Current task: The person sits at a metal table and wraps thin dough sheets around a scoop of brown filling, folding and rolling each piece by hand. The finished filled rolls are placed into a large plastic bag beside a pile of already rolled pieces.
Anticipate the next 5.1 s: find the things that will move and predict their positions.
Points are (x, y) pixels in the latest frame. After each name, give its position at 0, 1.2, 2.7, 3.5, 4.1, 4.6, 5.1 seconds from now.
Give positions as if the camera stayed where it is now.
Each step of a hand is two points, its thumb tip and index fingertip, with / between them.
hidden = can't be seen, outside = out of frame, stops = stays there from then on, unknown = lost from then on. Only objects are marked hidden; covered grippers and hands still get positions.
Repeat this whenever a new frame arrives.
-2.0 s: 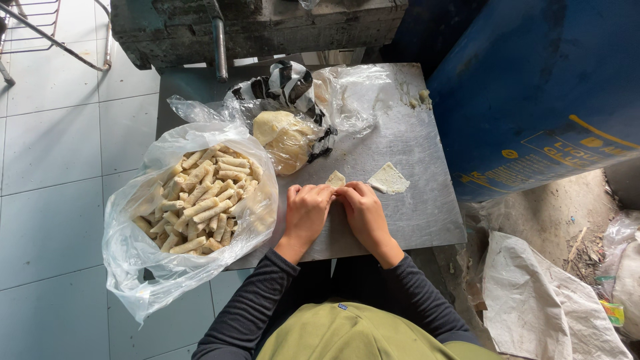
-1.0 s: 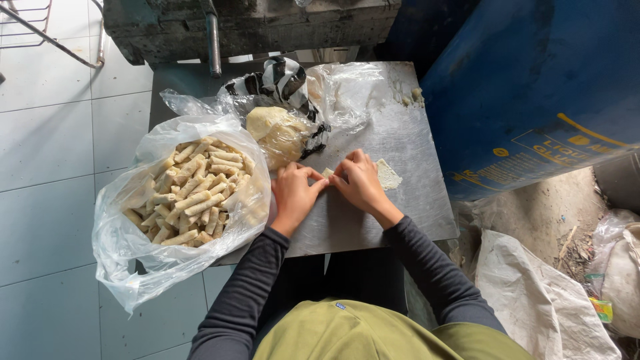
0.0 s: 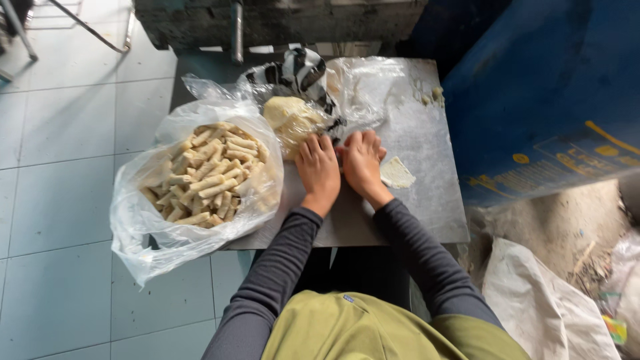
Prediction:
thin dough wrapper with filling: (397, 174) (397, 174) (397, 174) (397, 174) (397, 174) (355, 183) (357, 183)
small clear plastic spoon: hidden hidden hidden hidden (397, 149) (369, 188) (408, 158)
clear plastic bag of brown filling: (360, 92) (358, 89) (373, 95) (379, 91) (385, 93) stops
left hand: (329, 147)/(325, 143) (330, 145)/(310, 123) (362, 59)/(355, 59) (378, 129)/(373, 126) (341, 190)/(333, 187) (339, 183)/(330, 169) (339, 184)/(342, 173)
right hand: (338, 145)/(348, 138) (369, 107)/(371, 99) (384, 114)/(383, 112) (384, 116)/(386, 113) (415, 167)/(411, 163) (390, 199)/(388, 194) (418, 176)/(421, 169)

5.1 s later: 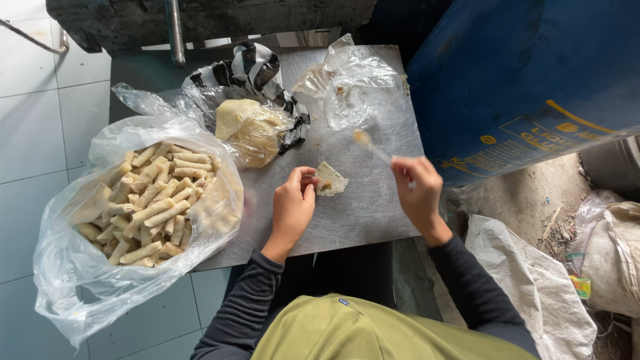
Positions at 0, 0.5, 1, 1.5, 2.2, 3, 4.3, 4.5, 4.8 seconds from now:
thin dough wrapper with filling: (329, 180) (330, 180) (323, 174) (323, 174) (323, 172) (323, 168) hidden hidden hidden
small clear plastic spoon: (378, 151) (348, 100) stops
small stack of dough sheets: (237, 117) (237, 117) (237, 117) (237, 117) (237, 117) (237, 117) (229, 111) (239, 102) (254, 90)
left hand: (311, 183)/(313, 171) (325, 186)/(322, 184) (321, 188)/(322, 190) (322, 175)/(322, 170) (322, 173)/(317, 170) (324, 166)/(320, 166) (131, 208)/(126, 221) (150, 201)/(133, 212) (200, 192)/(188, 177)
right hand: (390, 166)/(393, 160) (349, 177)/(357, 167) (334, 187)/(334, 176) (328, 175)/(331, 171) (328, 172)/(335, 168) (332, 166)/(333, 163) (247, 123)/(235, 112) (242, 112)/(236, 111) (266, 79)/(259, 71)

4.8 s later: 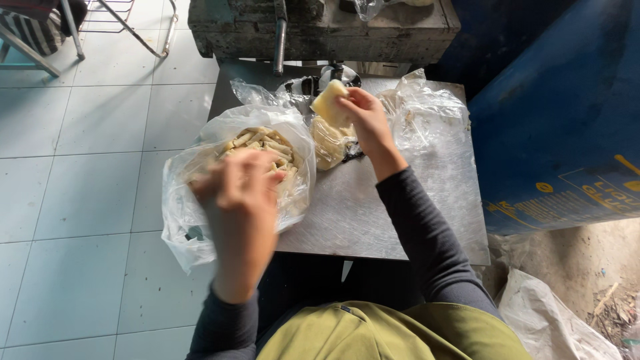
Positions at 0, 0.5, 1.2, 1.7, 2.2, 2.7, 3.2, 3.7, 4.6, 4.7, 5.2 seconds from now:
clear plastic bag of brown filling: (422, 111) (421, 109) (384, 97) (378, 95) stops
small stack of dough sheets: (333, 104) (518, 189) (464, 186) (413, 159) (409, 163) (400, 142) (396, 150) (394, 156) (392, 148) stops
thin translucent dough sheet: hidden hidden hidden hidden hidden hidden hidden (429, 142) (417, 136) stops
left hand: (276, 180)/(271, 165) (414, 104)/(371, 56) (364, 60)/(371, 46) (425, 150)/(433, 156) (424, 158)/(428, 149) (383, 125)/(406, 128) (404, 152)/(408, 148) (392, 150)/(398, 149) (377, 139)/(389, 139) (373, 136)/(391, 137) (397, 150)/(403, 148)
right hand: (338, 99)/(333, 91) (538, 186)/(529, 178) (480, 180)/(475, 175) (419, 165)/(420, 156) (400, 101)/(402, 95) (405, 151)/(413, 133) (413, 153)/(410, 151) (441, 134)/(437, 132) (415, 149)/(410, 143) (414, 147)/(413, 136) (408, 155)/(404, 153)

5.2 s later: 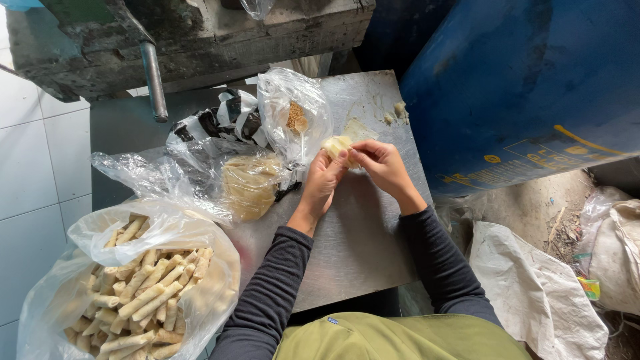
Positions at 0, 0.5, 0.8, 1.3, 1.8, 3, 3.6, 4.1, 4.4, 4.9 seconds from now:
thin translucent dough sheet: hidden (359, 150) (355, 135) (357, 133) (356, 127) hidden hidden hidden hidden hidden
left hand: (339, 150)/(345, 144) (336, 149)/(344, 150) (319, 147)/(326, 139) (319, 147)/(327, 140) (307, 145)/(336, 137) (320, 147)/(329, 147) (308, 146)/(334, 139) (319, 147)/(346, 142) (347, 153)/(345, 142) (341, 145)/(345, 143)
right hand: (352, 153)/(348, 150) (370, 139)/(365, 137) (370, 131)/(366, 126) (361, 146)/(353, 141) (345, 160)/(347, 138) (362, 149)/(355, 147) (358, 152)/(353, 136) (348, 160)/(350, 155) (358, 146)/(357, 142) (363, 137)/(358, 138)

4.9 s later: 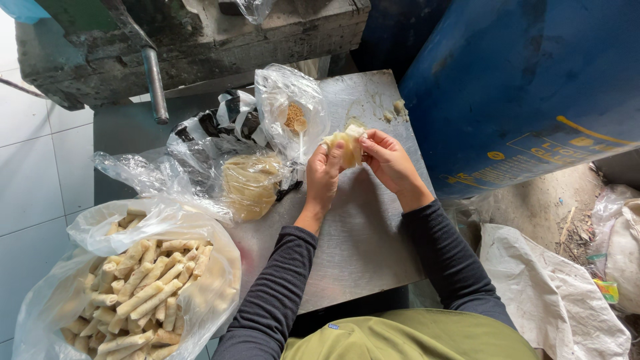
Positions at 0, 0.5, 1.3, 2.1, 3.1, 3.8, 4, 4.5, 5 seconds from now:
small stack of dough sheets: (342, 150) (324, 143) (338, 145) (329, 143) (330, 144) (341, 147) (340, 154) (329, 144) (332, 145)
thin translucent dough sheet: hidden hidden hidden (382, 119) (357, 139) (357, 130) hidden hidden hidden
left hand: (342, 147)/(346, 145) (321, 145)/(326, 150) (317, 144)/(338, 140) (329, 146)/(332, 149) (331, 147)/(334, 151) (348, 152)/(345, 134) (346, 151)/(347, 139) (326, 147)/(333, 143) (329, 147)/(335, 140)
right hand: (363, 139)/(359, 140) (366, 140)/(360, 138) (358, 151)/(356, 140) (378, 126)/(378, 125) (365, 152)/(365, 151) (354, 151)/(354, 147) (359, 146)/(356, 144) (372, 157)/(367, 154) (370, 158)/(365, 154)

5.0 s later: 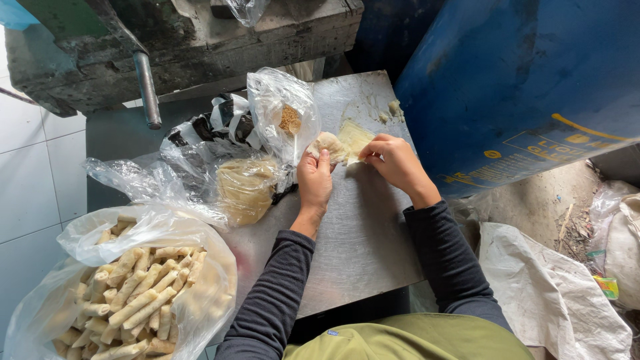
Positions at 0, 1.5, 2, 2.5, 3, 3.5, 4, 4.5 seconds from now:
left hand: (326, 148)/(331, 142) (367, 173)/(361, 150) (370, 181)/(361, 154) stops
right hand: (367, 159)/(361, 156) (405, 124)/(379, 101) (408, 121)/(386, 111) (388, 155)/(361, 147) (418, 118)/(391, 105) (407, 119)/(398, 118) (394, 145)/(358, 144) (401, 134)/(355, 150)

